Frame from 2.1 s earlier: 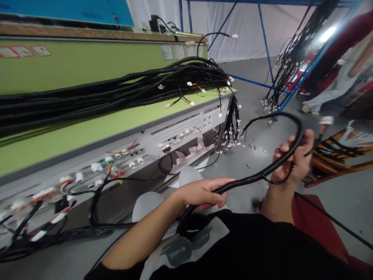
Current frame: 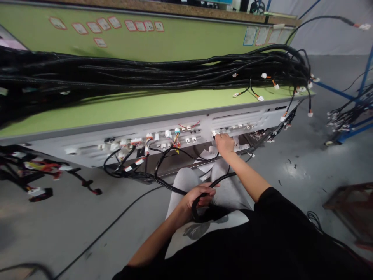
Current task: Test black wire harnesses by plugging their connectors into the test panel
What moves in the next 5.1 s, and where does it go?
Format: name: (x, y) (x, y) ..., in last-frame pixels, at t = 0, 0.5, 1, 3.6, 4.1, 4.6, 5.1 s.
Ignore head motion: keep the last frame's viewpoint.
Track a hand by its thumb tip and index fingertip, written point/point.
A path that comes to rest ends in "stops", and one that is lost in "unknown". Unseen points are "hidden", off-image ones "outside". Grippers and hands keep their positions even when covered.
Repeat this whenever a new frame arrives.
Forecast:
black wire harness with white connectors: (195, 205) (192, 202) (193, 200) (192, 180) (236, 213) (243, 217) (240, 217)
right hand: (218, 138)/(218, 140) (217, 139)/(216, 140) (218, 136)/(217, 139) (310, 164)/(303, 168) (275, 189)/(266, 190) (294, 166)/(288, 160) (301, 188)/(284, 173)

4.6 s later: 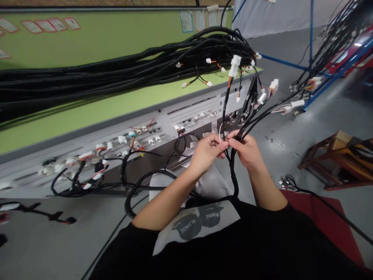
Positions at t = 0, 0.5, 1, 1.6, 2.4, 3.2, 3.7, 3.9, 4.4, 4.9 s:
black wire harness with white connectors: (192, 194) (191, 195) (189, 195) (190, 195) (195, 194) (192, 191) (194, 194) (194, 195) (181, 179) (180, 173)
left hand: (231, 143)/(222, 145) (223, 146)/(223, 147) (222, 149)/(215, 147) (214, 142)/(212, 143) (217, 155)/(220, 155) (216, 152)/(215, 149) (221, 133)/(224, 136) (219, 140)/(221, 142) (230, 147)/(223, 146) (225, 145)/(219, 142)
right hand: (231, 138)/(230, 135) (239, 155)/(230, 147) (217, 149)/(220, 146) (222, 148)/(225, 146) (221, 151)/(225, 152) (208, 157)/(212, 157) (215, 122)/(214, 121) (212, 117)/(212, 115) (199, 122)/(200, 125) (198, 120)/(198, 123)

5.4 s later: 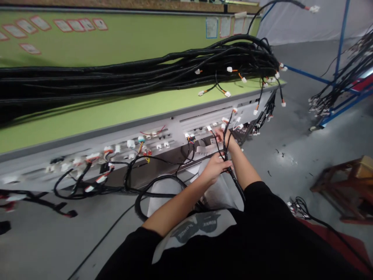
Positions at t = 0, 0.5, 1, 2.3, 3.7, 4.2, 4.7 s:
black wire harness with white connectors: (184, 185) (183, 187) (192, 199) (195, 195) stops
left hand: (235, 162)/(227, 157) (234, 164)/(227, 157) (231, 152)/(228, 154) (221, 147)/(218, 146) (222, 145)/(219, 144) stops
right hand: (216, 131)/(217, 132) (238, 126)/(239, 128) (225, 130)/(226, 134) (224, 127)/(226, 130) (229, 126)/(231, 128) stops

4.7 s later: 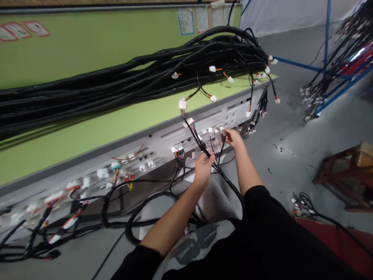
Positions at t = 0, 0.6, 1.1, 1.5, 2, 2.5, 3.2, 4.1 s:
right hand: (222, 128)/(224, 132) (217, 131)/(220, 130) (210, 134)/(210, 132) (208, 137)/(207, 136) (207, 137)/(209, 135) (206, 137)/(209, 135) (203, 131)/(206, 129) (224, 126)/(221, 127)

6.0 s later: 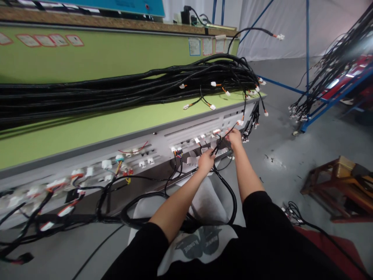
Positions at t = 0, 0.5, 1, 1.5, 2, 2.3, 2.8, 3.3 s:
black wire harness with white connectors: (191, 219) (193, 220) (194, 219) (193, 217) (188, 218) (178, 220) (188, 229) (188, 227)
left hand: (214, 155)/(215, 151) (212, 156)/(214, 151) (211, 154)/(212, 150) (210, 154)/(210, 150) (202, 164)/(205, 159) (140, 189)/(146, 183) (79, 215)/(84, 207) (59, 243)/(55, 236)
right hand: (225, 131)/(225, 129) (211, 135)/(213, 140) (209, 138)/(210, 140) (208, 136)/(209, 139) (209, 136)/(209, 142) (209, 137)/(210, 142) (211, 136)/(214, 136) (198, 144)/(202, 144)

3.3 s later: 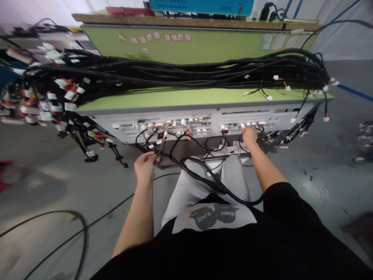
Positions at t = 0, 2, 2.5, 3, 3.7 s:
black wire harness with white connectors: (220, 187) (206, 181) (207, 183) (207, 180) (204, 182)
right hand: (243, 129)/(245, 132) (223, 134)/(223, 137) (224, 132)/(225, 136) stops

